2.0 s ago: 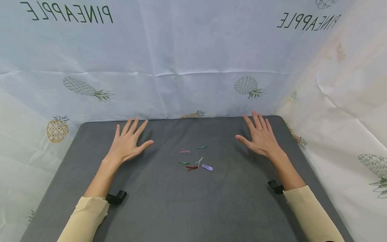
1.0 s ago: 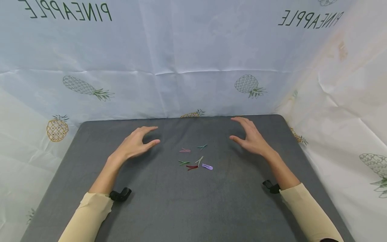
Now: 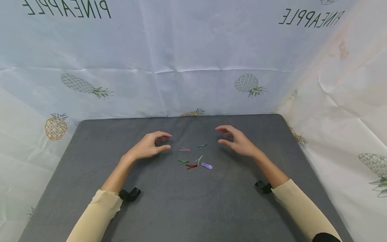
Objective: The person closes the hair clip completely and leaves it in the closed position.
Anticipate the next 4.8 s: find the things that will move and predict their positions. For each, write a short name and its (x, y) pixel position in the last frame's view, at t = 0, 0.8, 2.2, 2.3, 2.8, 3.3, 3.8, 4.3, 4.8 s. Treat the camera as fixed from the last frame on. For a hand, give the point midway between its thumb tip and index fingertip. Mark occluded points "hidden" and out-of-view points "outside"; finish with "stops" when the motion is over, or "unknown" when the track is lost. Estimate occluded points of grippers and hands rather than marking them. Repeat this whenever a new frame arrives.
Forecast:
right hand: (218, 137) (212, 138) (206, 142) stops

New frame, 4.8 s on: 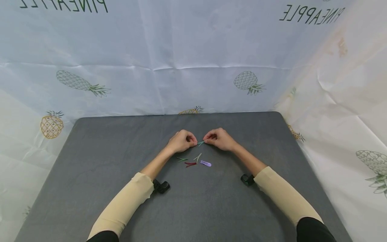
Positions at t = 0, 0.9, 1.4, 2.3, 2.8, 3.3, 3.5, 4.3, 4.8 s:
teal snap hair clip: (201, 143) (201, 140) (200, 137) stops
left hand: (196, 145) (197, 142) (197, 140) stops

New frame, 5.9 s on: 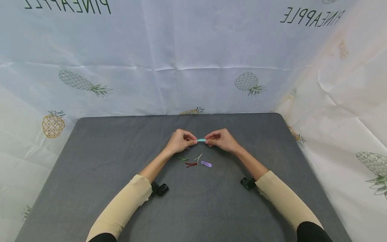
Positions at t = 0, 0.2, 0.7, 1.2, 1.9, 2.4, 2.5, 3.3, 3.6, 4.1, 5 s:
left hand: (197, 142) (197, 143) (197, 144) (196, 144) (196, 144) (197, 145) (197, 145) (195, 151) (194, 157) (194, 161) (195, 161)
right hand: (205, 141) (205, 143) (205, 143) (205, 143) (205, 143) (205, 143) (205, 144) (203, 149) (202, 152) (202, 155) (201, 157)

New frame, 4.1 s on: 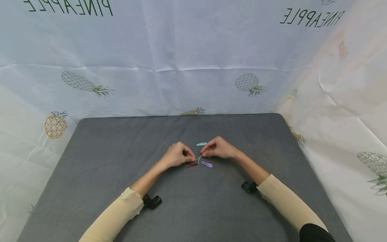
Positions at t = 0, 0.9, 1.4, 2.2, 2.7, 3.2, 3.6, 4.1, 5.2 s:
cream snap hair clip: (199, 159) (199, 159) (199, 158) (199, 149) (199, 146) (200, 145) stops
left hand: (195, 161) (196, 161) (196, 161) (197, 156) (195, 150) (197, 147) stops
right hand: (202, 155) (202, 157) (202, 156) (202, 148) (202, 146) (205, 145) stops

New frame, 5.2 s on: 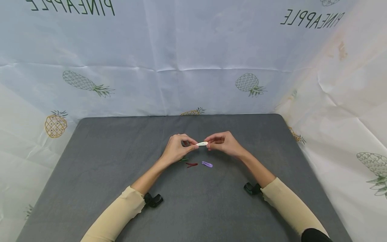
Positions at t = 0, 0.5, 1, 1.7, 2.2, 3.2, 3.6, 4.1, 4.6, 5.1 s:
left hand: (198, 147) (199, 148) (199, 149) (199, 151) (199, 152) (199, 152) (199, 152) (199, 151) (199, 153) (202, 159)
right hand: (207, 145) (208, 146) (207, 147) (207, 149) (207, 150) (207, 150) (207, 150) (207, 150) (206, 151) (207, 156)

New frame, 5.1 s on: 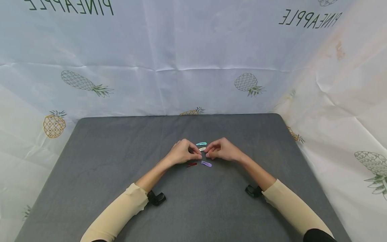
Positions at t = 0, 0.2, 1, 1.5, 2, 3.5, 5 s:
purple snap hair clip: (206, 163) (206, 163) (207, 164) (207, 164) (207, 164) (205, 155) (204, 152)
right hand: (206, 155) (208, 158) (211, 165) (210, 167) (209, 167) (209, 156) (207, 153)

